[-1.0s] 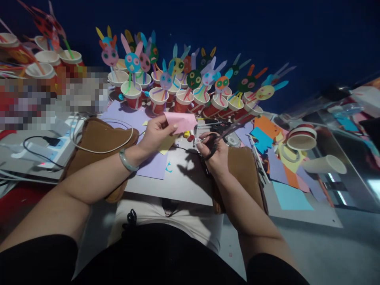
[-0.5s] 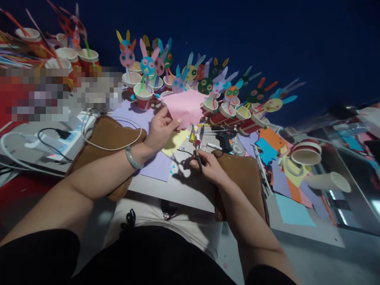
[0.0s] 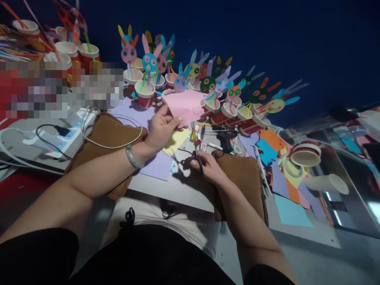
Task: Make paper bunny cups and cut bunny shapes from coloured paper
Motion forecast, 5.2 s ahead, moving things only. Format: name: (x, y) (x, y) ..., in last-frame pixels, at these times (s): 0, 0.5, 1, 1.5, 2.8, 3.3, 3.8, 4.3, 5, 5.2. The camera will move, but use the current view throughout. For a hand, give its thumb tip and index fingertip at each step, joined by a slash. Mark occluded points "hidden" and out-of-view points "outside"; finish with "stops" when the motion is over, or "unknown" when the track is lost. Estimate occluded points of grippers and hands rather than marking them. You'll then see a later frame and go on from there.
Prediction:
pink paper sheet: (186, 106) (187, 109) (191, 117) (192, 118) (190, 118) (189, 116) (190, 117) (190, 116) (200, 113) (202, 113)
left hand: (186, 117)/(181, 103) (188, 119)/(183, 106) (193, 128)/(190, 118) (194, 130)/(190, 119) (193, 130)/(189, 121) (195, 135)/(188, 123) (196, 138)/(189, 123) (196, 138)/(190, 125) (198, 137)/(192, 135) (196, 136)/(191, 135)
right hand: (185, 162)/(195, 163) (185, 161)/(195, 164) (188, 157)/(197, 163) (189, 156)/(196, 163) (188, 154)/(195, 164) stops

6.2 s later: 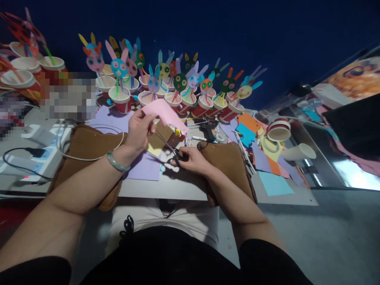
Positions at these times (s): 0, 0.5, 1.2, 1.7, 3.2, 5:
pink paper sheet: (165, 116) (167, 120) (169, 121) (169, 120) (192, 135) (175, 125)
black-handled scissors: (173, 150) (181, 142) (177, 146) (178, 144) (196, 158) (210, 133)
left hand: (159, 114)/(152, 115) (168, 122)/(161, 122) (164, 120)/(159, 122) (163, 123)/(160, 125) (180, 153)/(184, 148) (160, 123)/(154, 120)
right hand: (168, 162)/(184, 159) (177, 150)/(182, 162) (174, 155)/(181, 166) (176, 151)/(183, 163) (183, 154)/(194, 153) (193, 138)/(199, 142)

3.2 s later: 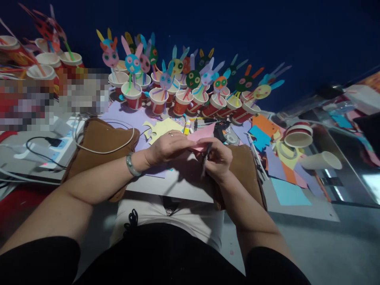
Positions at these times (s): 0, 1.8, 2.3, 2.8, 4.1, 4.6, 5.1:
pink paper sheet: (202, 135) (185, 123) (195, 118) (177, 123) hidden hidden (159, 115)
black-handled scissors: (205, 158) (223, 134) (223, 138) (217, 141) (187, 148) (188, 145) (187, 145)
left hand: (189, 153)/(194, 147) (171, 121)/(165, 117) (187, 163)/(188, 140) unknown
right hand: (192, 153)/(204, 153) (204, 138)/(210, 143) (200, 137)/(209, 142) (194, 140)/(205, 144) (177, 158)/(187, 159) (180, 153)/(186, 159) (180, 153)/(187, 161)

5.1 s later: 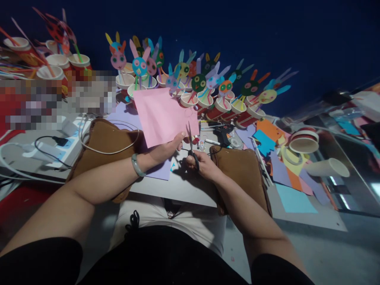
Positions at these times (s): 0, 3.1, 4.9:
pink paper sheet: (164, 117) hidden (177, 123)
black-handled scissors: (192, 148) (196, 146) (199, 144)
right hand: (185, 156)/(191, 163) (186, 159)/(196, 159) (192, 149)/(194, 160)

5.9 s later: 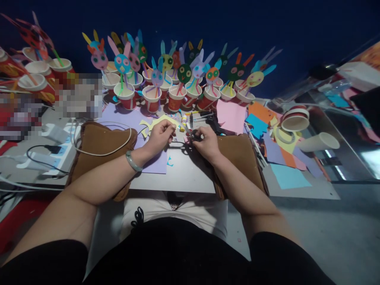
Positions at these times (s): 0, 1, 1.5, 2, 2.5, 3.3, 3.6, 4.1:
black-handled scissors: (192, 131) (192, 135) (186, 135) (200, 135) (204, 132) (206, 131) stops
left hand: (175, 127)/(172, 131) (169, 122)/(168, 123) (167, 119)/(165, 121) (178, 124)/(172, 125) (188, 141)/(185, 141) (184, 131)/(179, 137) (194, 144)/(185, 143) (190, 137)/(182, 142)

